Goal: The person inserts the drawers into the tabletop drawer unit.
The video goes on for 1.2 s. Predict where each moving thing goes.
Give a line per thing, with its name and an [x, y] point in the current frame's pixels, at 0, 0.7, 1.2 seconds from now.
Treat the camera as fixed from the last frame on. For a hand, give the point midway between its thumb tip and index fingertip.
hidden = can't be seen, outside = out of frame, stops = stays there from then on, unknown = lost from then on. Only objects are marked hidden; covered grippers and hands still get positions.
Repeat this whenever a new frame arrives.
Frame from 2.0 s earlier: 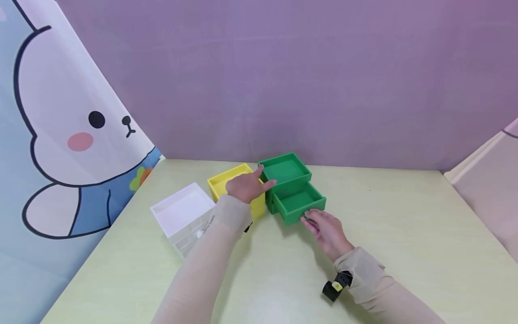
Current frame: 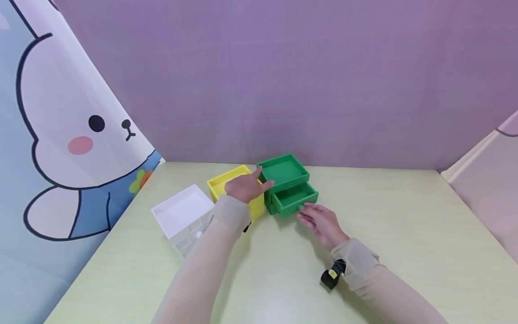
right hand: [301, 208] [294, 199] [289, 194]

